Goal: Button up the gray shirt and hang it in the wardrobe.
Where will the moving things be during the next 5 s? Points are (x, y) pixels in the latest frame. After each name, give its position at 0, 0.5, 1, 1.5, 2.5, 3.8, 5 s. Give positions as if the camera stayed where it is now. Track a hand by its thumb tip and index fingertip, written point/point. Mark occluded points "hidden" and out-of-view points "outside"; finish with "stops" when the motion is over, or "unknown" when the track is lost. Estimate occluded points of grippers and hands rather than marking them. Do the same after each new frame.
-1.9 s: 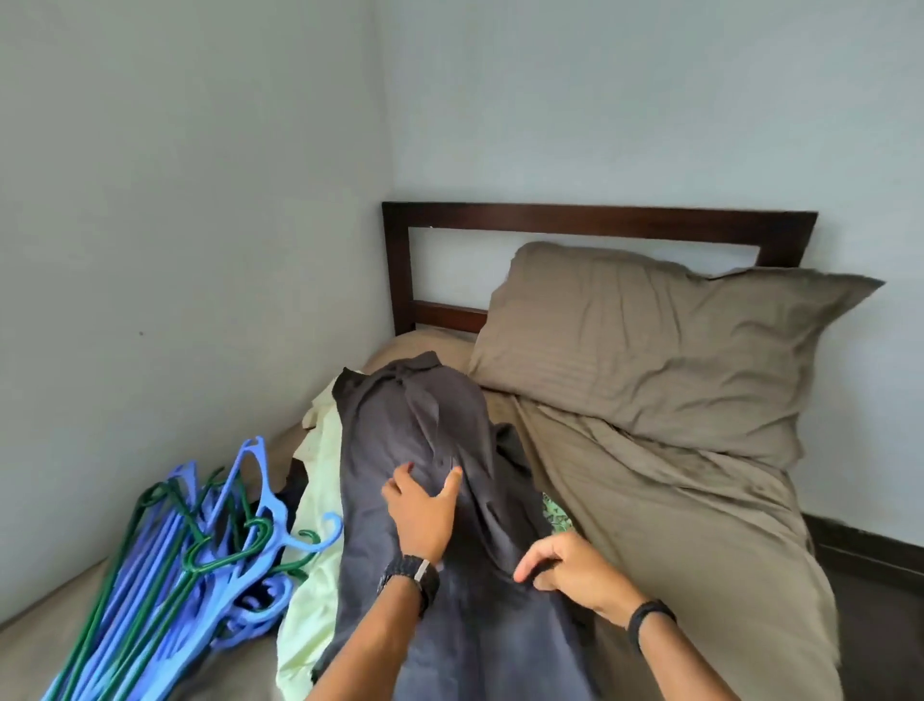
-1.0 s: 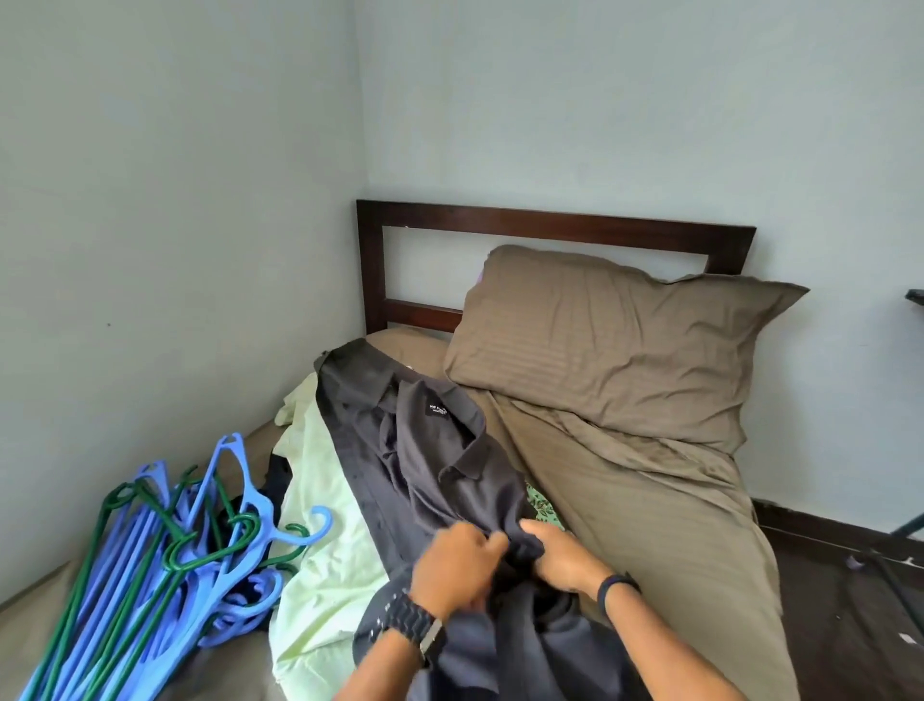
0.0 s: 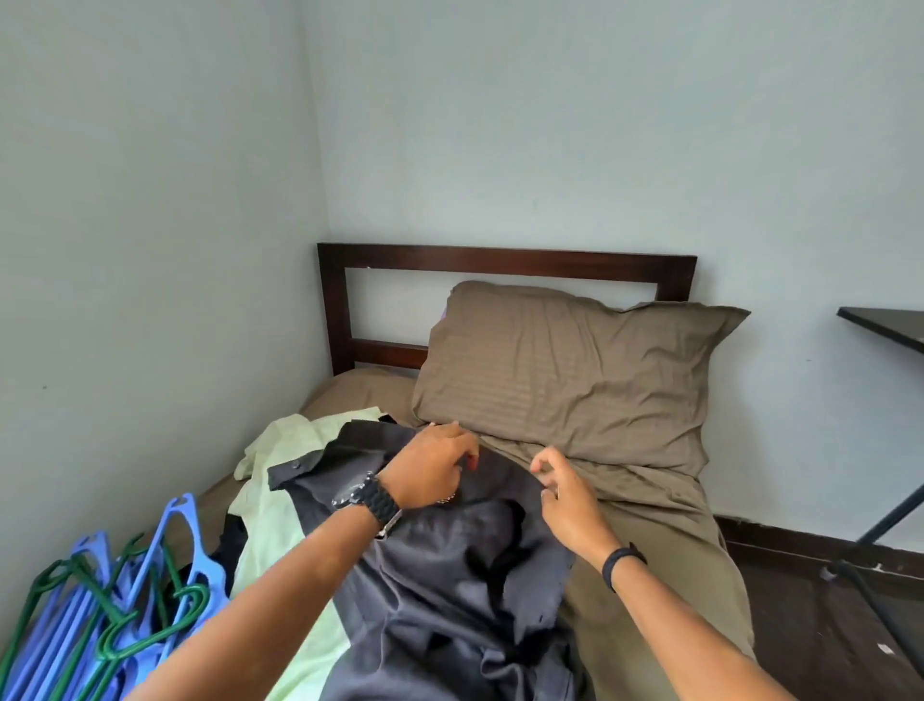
gray button-up shirt: (455, 571) (494, 534) (563, 441) (653, 276) outside (460, 608) (456, 670)
left hand: (451, 464)/(466, 467) (499, 418)/(513, 423) (531, 255)/(536, 262) outside/(603, 11) outside (428, 467)/(416, 439) (441, 593)/(446, 587)
right hand: (556, 497)/(532, 482) (648, 422)/(615, 409) (776, 269)/(745, 262) (861, 10)/(799, 41) unknown

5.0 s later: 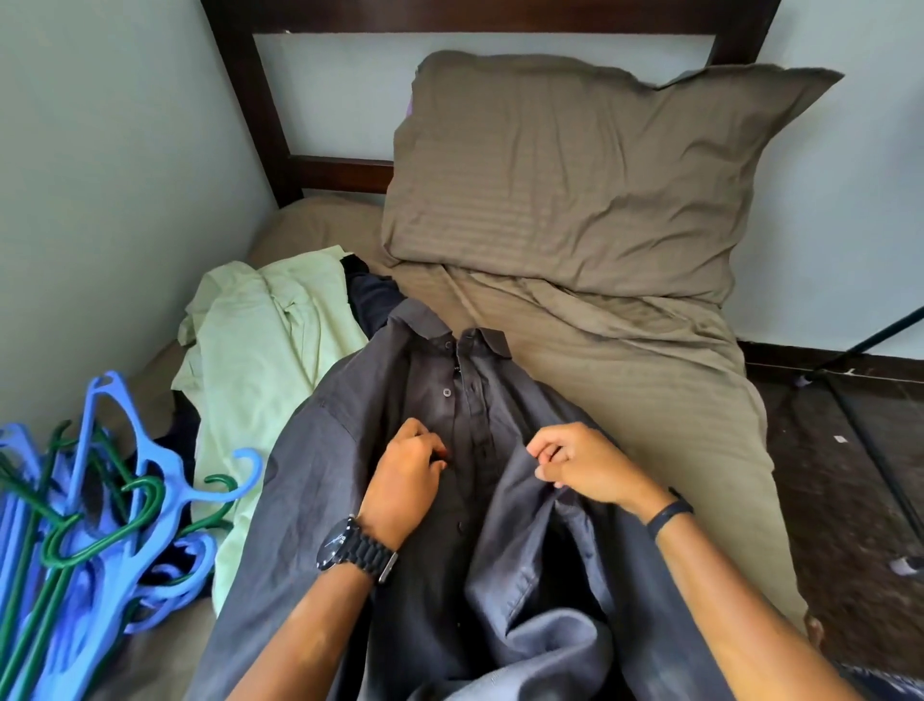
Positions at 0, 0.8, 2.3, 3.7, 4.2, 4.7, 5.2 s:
gray button-up shirt: (462, 535) (461, 542) (477, 541) (484, 545) (483, 544) (471, 553) (473, 555)
left hand: (439, 460)/(443, 453) (449, 456)/(452, 453) (477, 456)/(479, 450) (491, 452)/(473, 445) (487, 441)/(485, 437) (482, 461)/(484, 432) (470, 491)/(471, 478)
right hand: (541, 473)/(529, 462) (482, 468)/(497, 458) (501, 457)/(498, 454) (493, 457)/(493, 463) (524, 445)/(510, 434) (487, 528)/(512, 491) (496, 497)/(479, 490)

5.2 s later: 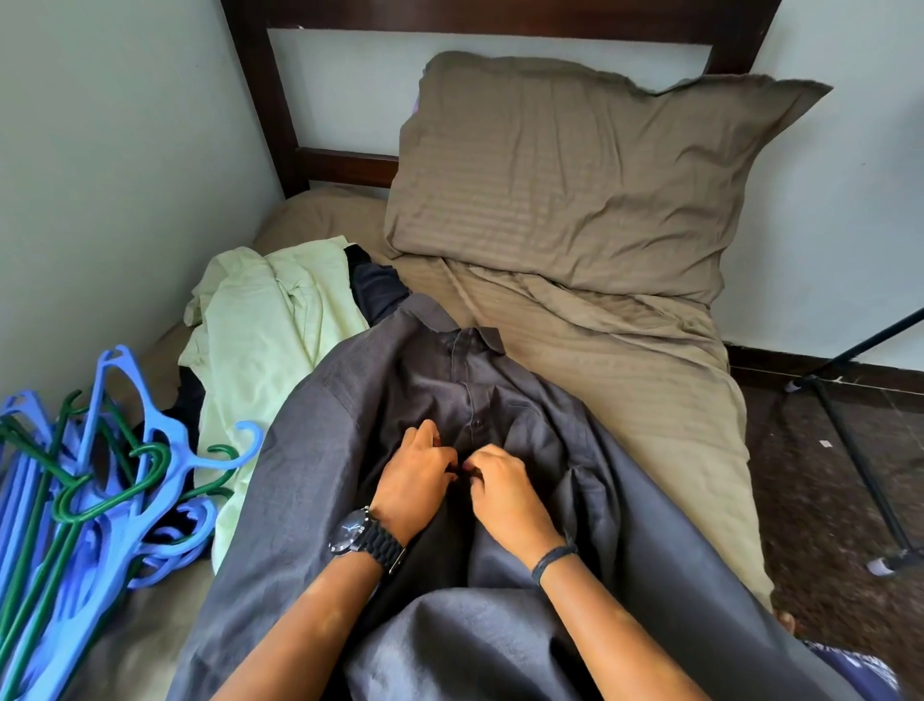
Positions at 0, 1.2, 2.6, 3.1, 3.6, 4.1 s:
gray button-up shirt: (459, 528) (472, 525) (478, 499) (458, 487) (464, 502) (465, 505)
left hand: (459, 467)/(461, 456) (492, 462)/(498, 464) (495, 376)/(509, 366) (493, 378)/(495, 354) (469, 406)/(475, 396) (463, 423)/(478, 410)
right hand: (483, 474)/(467, 467) (502, 466)/(499, 468) (519, 377)/(505, 375) (495, 458)/(487, 432) (551, 487)/(533, 461) (616, 436)/(598, 416)

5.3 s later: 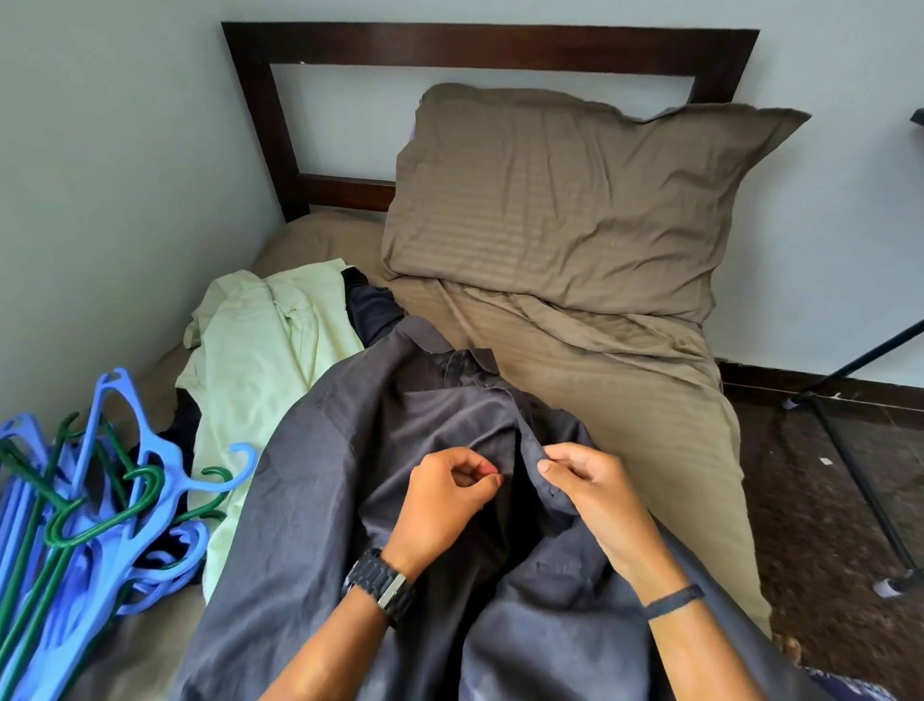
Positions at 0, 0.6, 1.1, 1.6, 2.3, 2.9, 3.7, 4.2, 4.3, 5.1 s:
gray button-up shirt: (469, 535) (475, 550) (471, 560) (479, 570) (477, 579) (484, 572) (483, 508) (480, 532) (480, 536) (480, 545)
left hand: (496, 479)/(496, 482) (535, 511)/(536, 516) (554, 547)/(556, 548) (559, 560)/(563, 561) (554, 551)/(546, 542) (549, 510)/(530, 486) (522, 390)/(537, 379) (529, 472)/(517, 442) (519, 470)/(511, 443) (484, 463)/(490, 446)
right hand: (538, 462)/(532, 457) (543, 497)/(535, 457) (575, 534)/(564, 514) (573, 561)/(563, 537) (574, 547)/(569, 534) (566, 515)/(574, 504) (550, 412)/(544, 397) (549, 459)/(540, 463) (553, 460)/(540, 462) (551, 441)/(553, 451)

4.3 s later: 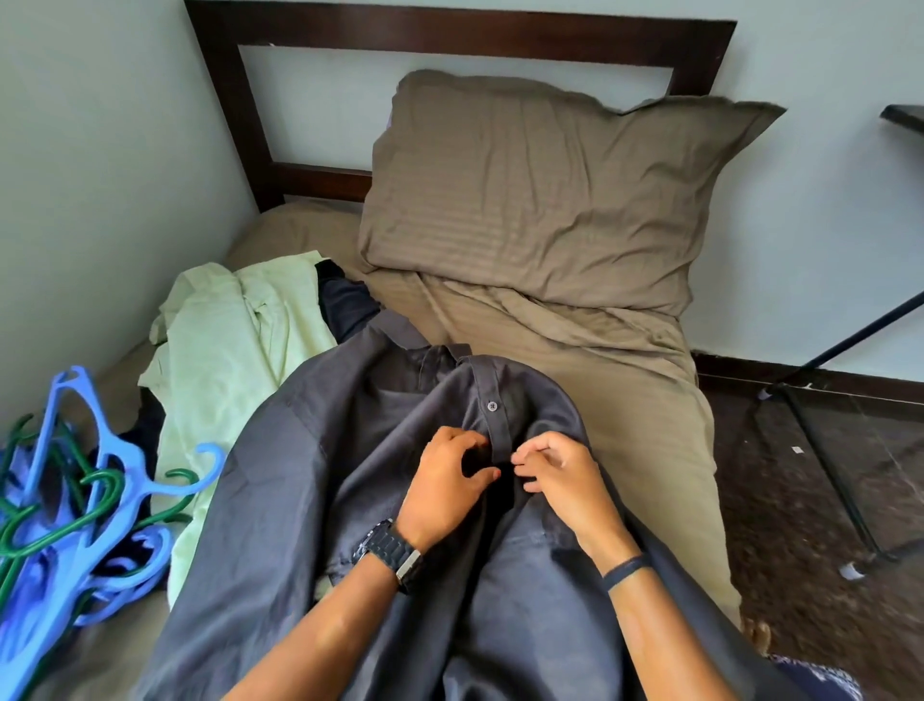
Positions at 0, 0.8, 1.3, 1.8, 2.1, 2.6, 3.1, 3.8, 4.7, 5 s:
gray button-up shirt: (455, 535) (453, 545) (454, 558) (455, 571) (453, 573) (455, 572) (454, 572) (455, 574) (449, 553) (450, 539)
left hand: (495, 467)/(487, 440) (459, 462)/(464, 444) (485, 477)/(495, 477) (495, 493)/(503, 472) (509, 497)/(505, 467) (507, 489)/(495, 471) (511, 494)/(507, 482) (514, 479)/(519, 489) (491, 415)/(489, 438) (476, 404)/(474, 416)
right hand: (528, 457)/(515, 459) (526, 438)/(527, 448) (530, 485)/(525, 460) (538, 490)/(542, 482) (521, 493)/(539, 481) (530, 496)/(542, 466) (516, 496)/(540, 469) (534, 489)/(544, 476) (489, 509)/(506, 468) (539, 488)/(529, 472)

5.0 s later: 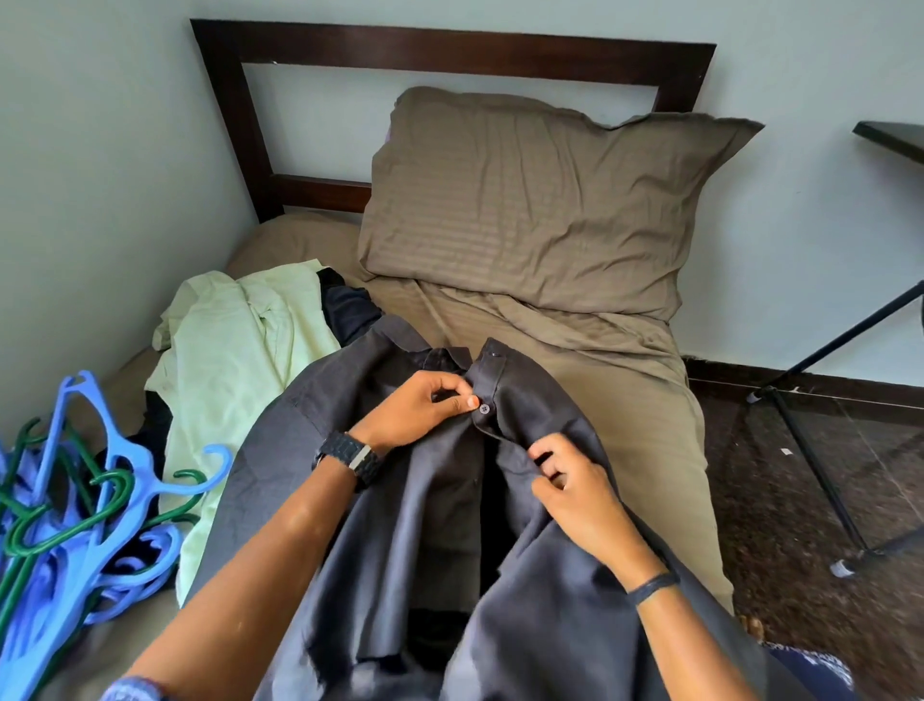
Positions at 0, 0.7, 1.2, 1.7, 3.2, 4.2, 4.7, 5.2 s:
gray button-up shirt: (455, 532) (446, 538) (451, 537) (453, 552) (461, 602) (447, 606) (469, 588) (466, 589)
left hand: (477, 402)/(476, 413) (455, 490)/(457, 477) (449, 491)/(449, 487) (472, 509)/(472, 502) (495, 562)/(498, 552) (476, 571)/(487, 573) (500, 571)/(488, 582) (515, 566)/(487, 567)
right hand: (539, 482)/(529, 466) (512, 495)/(520, 489) (513, 496)/(515, 504) (487, 504)/(493, 510) (517, 575)/(517, 578) (487, 587)/(498, 591) (515, 572)/(516, 585) (515, 566)/(507, 549)

